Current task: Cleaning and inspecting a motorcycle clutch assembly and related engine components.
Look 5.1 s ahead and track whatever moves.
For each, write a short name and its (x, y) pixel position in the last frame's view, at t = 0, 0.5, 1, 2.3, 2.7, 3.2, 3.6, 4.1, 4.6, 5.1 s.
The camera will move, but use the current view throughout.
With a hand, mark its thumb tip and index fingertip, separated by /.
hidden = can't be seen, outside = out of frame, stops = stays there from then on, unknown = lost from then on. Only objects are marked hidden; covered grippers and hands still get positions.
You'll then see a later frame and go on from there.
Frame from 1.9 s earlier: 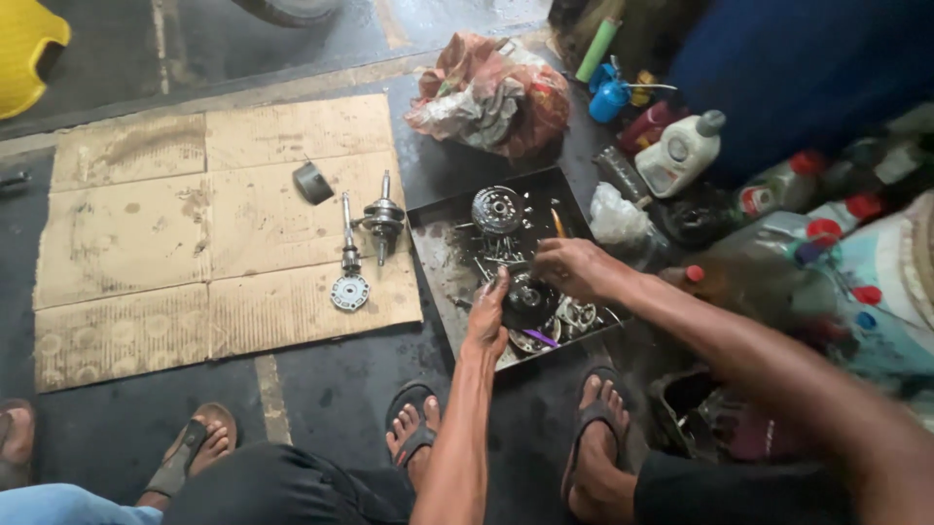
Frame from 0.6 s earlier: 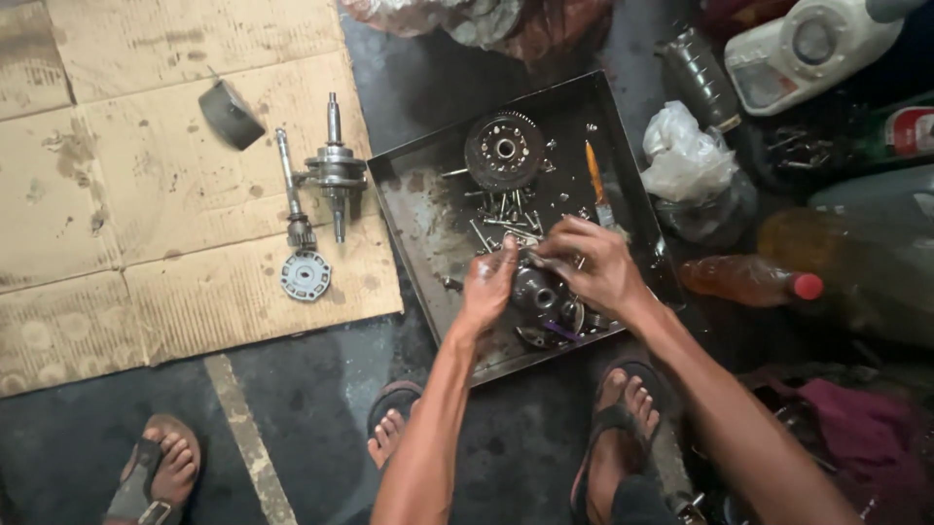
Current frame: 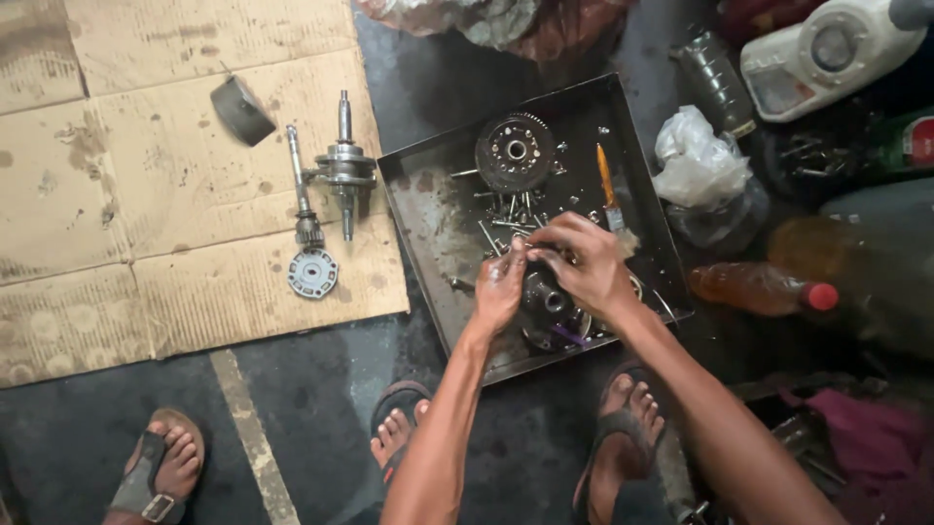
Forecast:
black round clutch drum: (549, 299) (544, 286) (559, 272) (585, 267) (557, 261) (592, 251) (574, 246) (591, 246) (616, 244) (607, 273)
small piece of sandpaper: (541, 252) (565, 258) hidden hidden hidden hidden hidden hidden hidden hidden
left hand: (517, 241)/(526, 266) (507, 245)/(521, 276) (508, 245)/(529, 240) (549, 220)/(563, 218) (510, 235)/(524, 216) (568, 213)/(586, 196) (545, 202)/(563, 188) (581, 210)/(588, 185) (575, 201)/(585, 191) (559, 220)/(586, 220)
right hand: (542, 253)/(540, 240) (556, 256)/(556, 246) (584, 232)/(575, 222) (597, 221)/(581, 204) (593, 204)/(596, 180) (605, 199)/(592, 176) (605, 182)/(588, 174) (579, 197)/(574, 182) (619, 219)/(601, 206) (607, 251)/(600, 242)

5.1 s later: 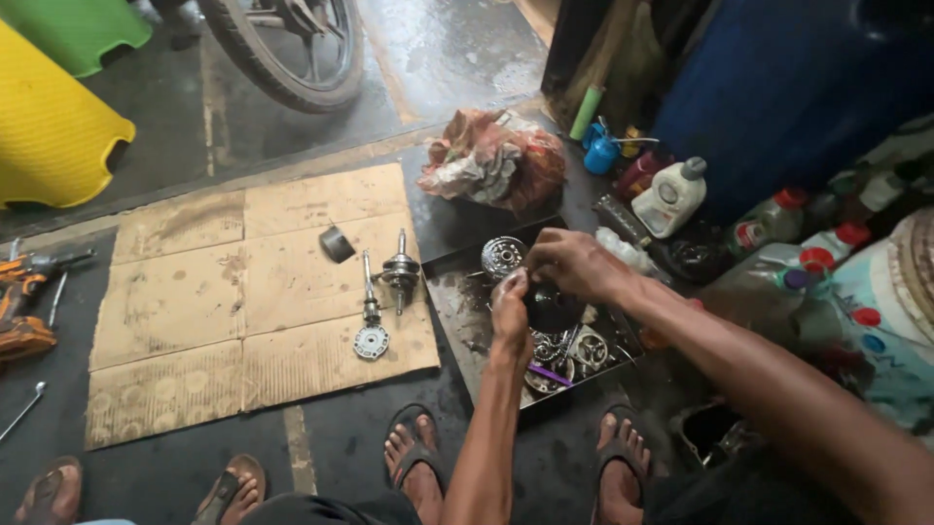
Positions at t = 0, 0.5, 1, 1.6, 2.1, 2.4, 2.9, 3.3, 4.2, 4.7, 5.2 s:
black round clutch drum: (552, 302) (558, 312) (553, 308) (548, 313) (549, 314) (548, 317) (542, 286) (539, 279) (559, 308) (555, 305) (538, 285)
left hand: (518, 271)/(534, 269) (501, 262)/(544, 266) (490, 262)/(543, 269) (481, 263)/(539, 269) (480, 267)/(538, 273) (482, 267)/(541, 271) (513, 265)/(525, 264) (512, 269)/(509, 269) (526, 279)/(536, 273) (520, 277)/(535, 274) (496, 277)/(516, 265)
right hand: (541, 268)/(537, 264) (532, 278)/(528, 269) (542, 283)/(536, 272) (527, 297)/(519, 284) (532, 287)/(525, 277) (532, 300)/(517, 289) (548, 266)/(553, 256) (552, 256)/(557, 241) (553, 277)/(555, 265) (545, 276)/(547, 267) (557, 267)/(559, 263)

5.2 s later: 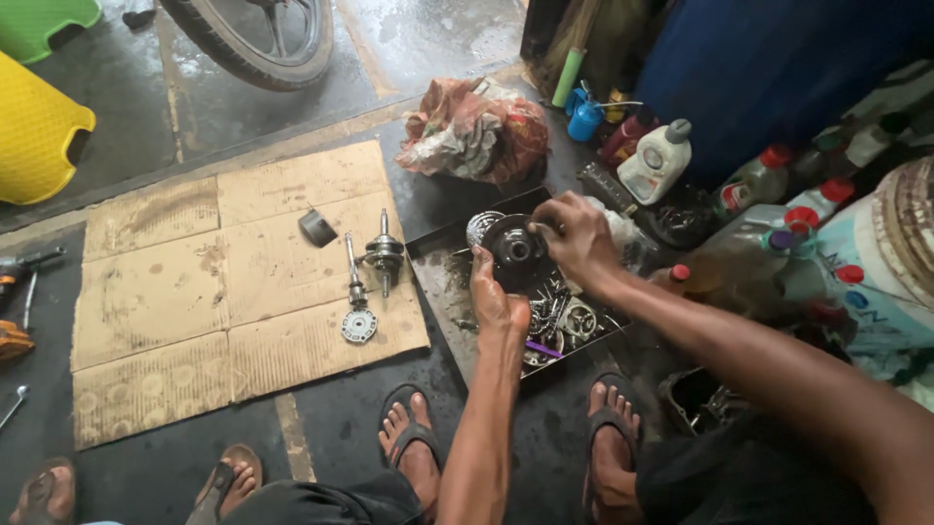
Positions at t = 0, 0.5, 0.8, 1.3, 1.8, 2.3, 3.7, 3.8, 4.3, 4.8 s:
black round clutch drum: (517, 249) (512, 250) (516, 255) (519, 258) (507, 255) (514, 268) (513, 275) (511, 275) (507, 251) (513, 246)
small piece of sandpaper: (543, 226) (548, 244) (550, 253) (566, 246) hidden hidden hidden hidden hidden hidden
left hand: (473, 244)/(492, 230) (481, 249)/(486, 238) (487, 252)/(490, 243) (492, 251)/(489, 245) (519, 246)/(511, 242) (488, 240)/(510, 235) (480, 242)/(504, 236) (477, 240)/(512, 236) (504, 241)/(502, 231) (517, 248)/(502, 223)
right hand: (534, 230)/(536, 226) (538, 263)/(537, 254) (541, 257)/(544, 250) (551, 248)/(550, 231) (531, 237)/(538, 243) (532, 270)/(516, 245) (543, 245)/(537, 234) (531, 265)/(521, 248) (532, 249)/(530, 240) (538, 236)/(537, 246)

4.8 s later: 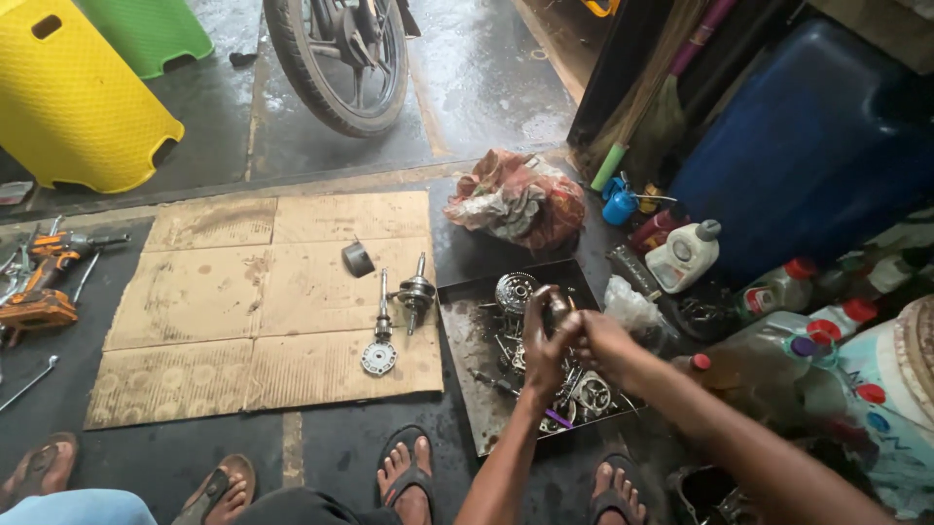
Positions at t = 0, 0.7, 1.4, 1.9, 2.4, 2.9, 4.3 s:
black round clutch drum: (556, 314) (554, 331) (559, 312) (553, 320) (545, 332) (571, 332) (558, 330)
left hand: (565, 314)/(552, 290) (538, 302)/(546, 297) outside outside (321, 304)/(332, 288) (537, 311)/(562, 305) (529, 316)/(555, 322)
right hand: (579, 310)/(576, 319) (570, 313)/(557, 334) (575, 321)/(567, 321) (566, 325)/(571, 320) (572, 318)/(565, 317) (579, 318)/(578, 318) (569, 346)/(564, 331)

